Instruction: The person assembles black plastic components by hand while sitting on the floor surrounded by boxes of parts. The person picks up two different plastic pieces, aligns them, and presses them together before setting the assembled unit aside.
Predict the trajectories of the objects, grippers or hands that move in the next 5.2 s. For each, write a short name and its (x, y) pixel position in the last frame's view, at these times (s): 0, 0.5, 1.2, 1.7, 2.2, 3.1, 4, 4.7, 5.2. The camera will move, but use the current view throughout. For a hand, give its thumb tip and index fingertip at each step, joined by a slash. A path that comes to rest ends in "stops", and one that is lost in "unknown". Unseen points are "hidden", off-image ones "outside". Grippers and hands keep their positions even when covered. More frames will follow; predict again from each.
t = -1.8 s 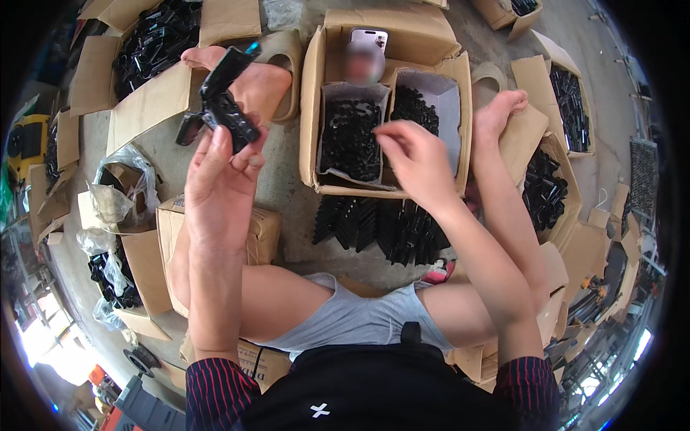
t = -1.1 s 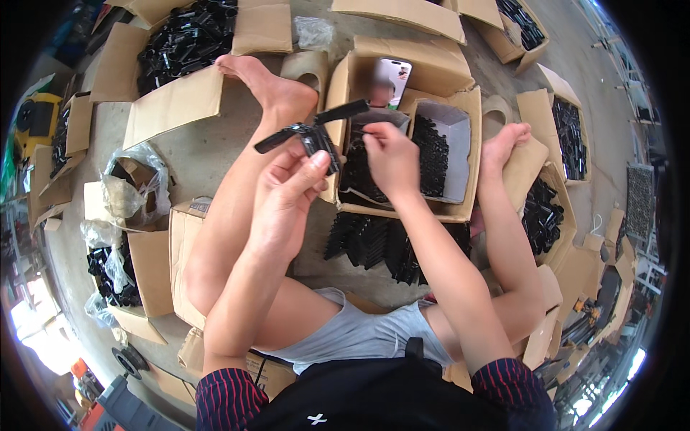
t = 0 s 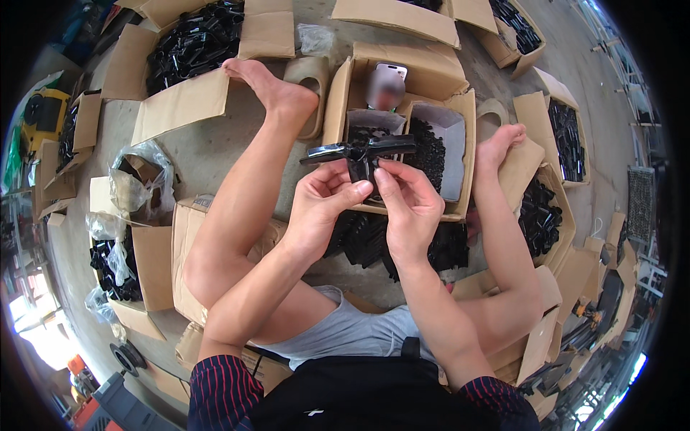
black multi-arm pipe joint assembly: (361, 154) (374, 158) (365, 162) (355, 162) (346, 154) (355, 155) (358, 157) (360, 157) (363, 160)
small black nut: hidden hidden hidden hidden hidden (382, 159) (367, 159) (372, 164) hidden
left hand: (366, 188)/(363, 166) (379, 191)/(372, 166) (366, 169)/(360, 153) (342, 162)/(354, 159) (336, 159)/(337, 158) (353, 171)/(345, 165) (359, 177)/(347, 168) (363, 178)/(353, 167) (364, 181)/(354, 170)
right hand: (379, 175)/(382, 165) (394, 173)/(396, 166) (378, 158)/(373, 158) (392, 153)/(389, 151) (415, 157)/(417, 151) (388, 164)/(390, 150) (368, 164)/(373, 165) (373, 168)/(377, 166) (377, 171)/(380, 171)

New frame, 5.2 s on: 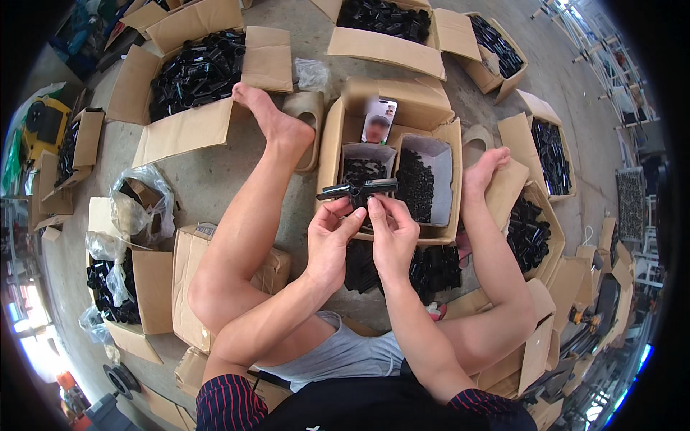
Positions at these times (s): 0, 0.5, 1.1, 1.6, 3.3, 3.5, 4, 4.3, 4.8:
black multi-arm pipe joint assembly: (358, 192) (358, 192) (362, 194) (364, 197) (367, 196) (358, 188) (384, 223) (391, 229) (387, 232)
black pipe joint half shell: hidden hidden hidden hidden hidden hidden (430, 260) (412, 230) (397, 231)
left hand: (360, 211)/(350, 201) (362, 213)/(352, 201) (365, 214)/(354, 202) (368, 217)/(357, 204) (369, 210)/(370, 186) (366, 204)/(368, 182) (388, 233)/(391, 203) (394, 245)/(399, 222) (395, 247)/(391, 219)
right hand: (371, 201)/(374, 201) (371, 203)/(372, 198) (375, 202)/(375, 201) (377, 206)/(377, 204) (429, 263)/(432, 257) (408, 269)/(413, 261) (432, 273)/(436, 271) (417, 253)/(425, 247) (399, 249)/(409, 251)

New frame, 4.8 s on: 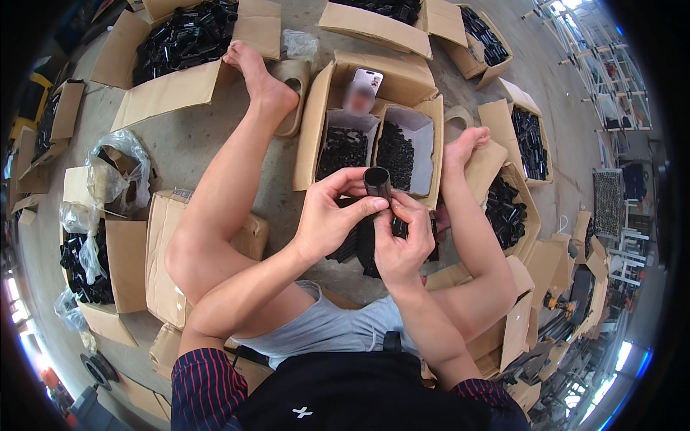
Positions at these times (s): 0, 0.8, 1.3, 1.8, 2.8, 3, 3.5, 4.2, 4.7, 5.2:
black multi-arm pipe joint assembly: (373, 189) (352, 157) (247, 113) (260, 117) (322, 156) (321, 157) (347, 166) (348, 180) (348, 176) (347, 173)
black pipe joint half shell: (384, 187) (361, 155) (261, 108) (277, 113) (333, 153) (332, 154) (358, 156) hidden hidden hidden
left hand: (382, 203)/(377, 176) (359, 175)/(349, 141) (265, 118)/(242, 86) (281, 126)/(258, 93) (323, 145)/(325, 132) (321, 146)/(324, 132) (343, 157)/(335, 147) (337, 168)/(349, 170) unknown
right hand: (385, 207)/(395, 208) (391, 187)/(401, 172) (342, 138)/(339, 133) (340, 135)/(339, 129) (347, 155)/(352, 147) (344, 157)/(347, 147) (345, 166)/(350, 154) (389, 166)/(395, 161) (392, 170)/(395, 167) (373, 160)/(369, 156)

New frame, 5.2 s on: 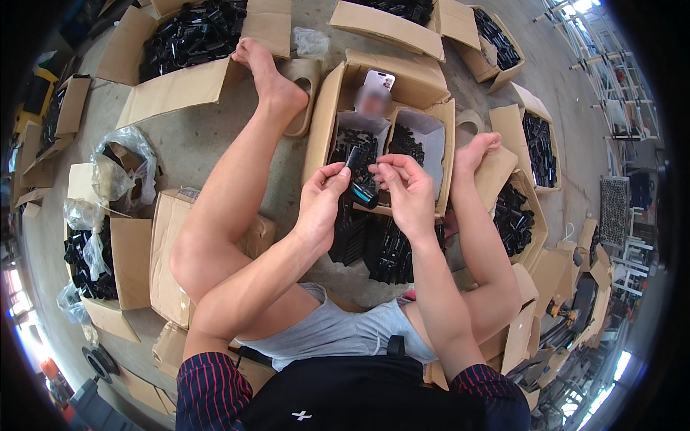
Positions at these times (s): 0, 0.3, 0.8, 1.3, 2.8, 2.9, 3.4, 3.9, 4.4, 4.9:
black multi-arm pipe joint assembly: (357, 178) (354, 178) (352, 174) (351, 171) (354, 165) (349, 165) (350, 174) (347, 172) (358, 167) (402, 196)
small black nut: (376, 165) (368, 170) (359, 168) hidden hidden hidden hidden hidden hidden hidden
left hand: (347, 170)/(347, 168) (344, 168)/(341, 163) (345, 167)/(339, 159) (346, 169)/(339, 160) (346, 172)/(341, 163) (344, 172)/(337, 163) (342, 176)/(337, 166) (339, 175)/(334, 167) (349, 175)/(344, 163) (397, 228)/(401, 216)
right hand: (384, 166)/(379, 161) (375, 170)/(374, 164) (362, 176)/(366, 167) (359, 171)/(364, 171) (360, 170)/(364, 172) (355, 173)/(363, 174) (355, 176)/(364, 174) (353, 175)/(360, 179) (369, 173)/(369, 183) (433, 175)/(417, 191)

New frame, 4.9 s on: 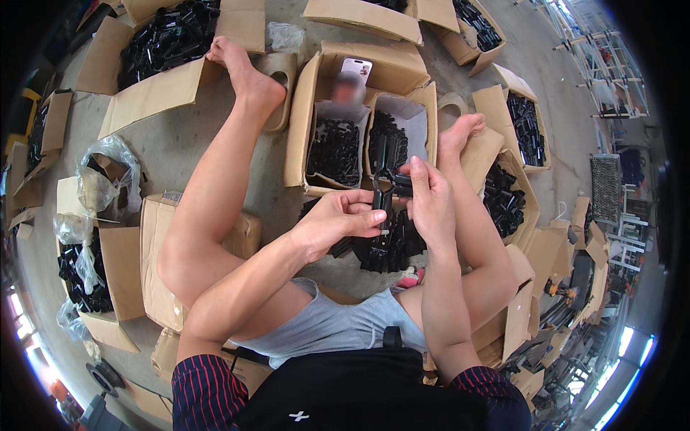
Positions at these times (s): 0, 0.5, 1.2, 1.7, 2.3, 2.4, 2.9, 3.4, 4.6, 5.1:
black multi-arm pipe joint assembly: (386, 182) (382, 186) (372, 162) (260, 112) (283, 127) (288, 130) (305, 139) (320, 144) (326, 168) (327, 146)
small black bolt: hidden hidden hidden hidden hidden hidden hidden (344, 134) (318, 159) hidden
left hand: (382, 215)/(387, 203) (384, 226)/(384, 206) (369, 200)/(365, 184) (249, 149)/(242, 129) (270, 161)/(261, 138) (274, 164)/(265, 141) (285, 172)/(271, 131) (301, 177)/(288, 136) (308, 179)/(300, 151) (310, 173)/(300, 144)
right hand: (416, 158)/(401, 176) (419, 163)/(400, 180) (406, 153)/(389, 163) (344, 143)/(343, 138) (328, 137)/(322, 133) (328, 137)/(321, 133) (319, 140)/(314, 136) (349, 140)/(353, 132) (323, 163)/(325, 154) (376, 124)/(381, 122)

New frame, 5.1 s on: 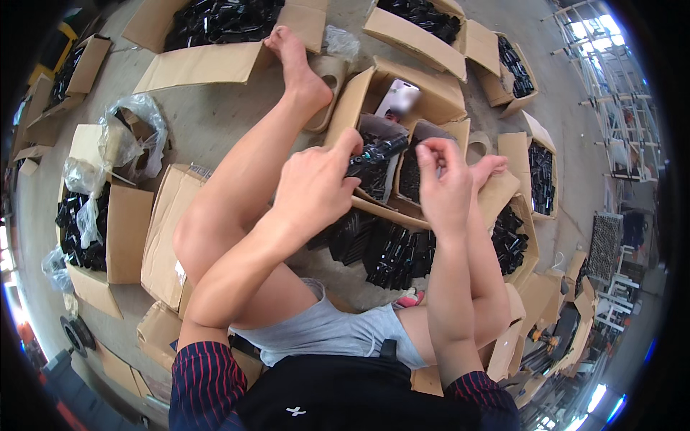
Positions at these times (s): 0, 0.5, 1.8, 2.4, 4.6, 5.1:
black multi-arm pipe joint assembly: (374, 157) (378, 135) (378, 119) (378, 121) (385, 144) (387, 147)
left hand: (351, 179)/(350, 150) (354, 151)/(345, 137) (370, 153)/(357, 139) (370, 156)/(356, 142) (369, 174)/(357, 155) (368, 181)/(359, 162)
right hand: (422, 147)/(424, 147) (417, 179)/(417, 176) (390, 143)/(390, 140) (389, 142)/(388, 145) (392, 166)/(388, 162) (393, 171)/(388, 169)

